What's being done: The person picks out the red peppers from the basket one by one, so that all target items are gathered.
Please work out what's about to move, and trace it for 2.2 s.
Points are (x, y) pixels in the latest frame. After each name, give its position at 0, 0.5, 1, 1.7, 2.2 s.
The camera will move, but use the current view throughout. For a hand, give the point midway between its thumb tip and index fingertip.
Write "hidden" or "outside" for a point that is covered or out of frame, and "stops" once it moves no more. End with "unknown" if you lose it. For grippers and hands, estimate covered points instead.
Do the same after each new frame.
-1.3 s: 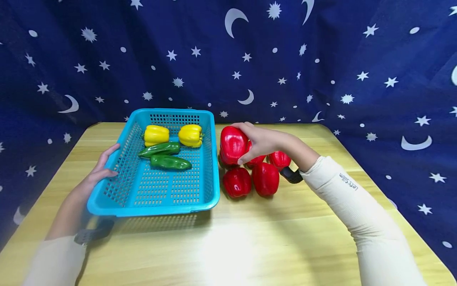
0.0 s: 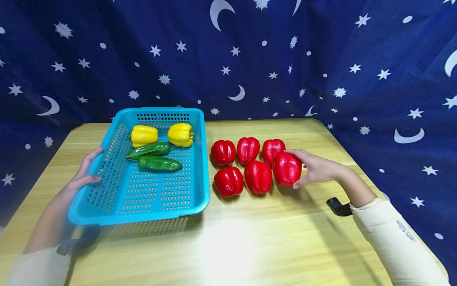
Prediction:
red bell pepper: (287, 168) (287, 175) stops
right hand: (295, 171) (295, 177) (296, 179) (300, 178) (307, 176)

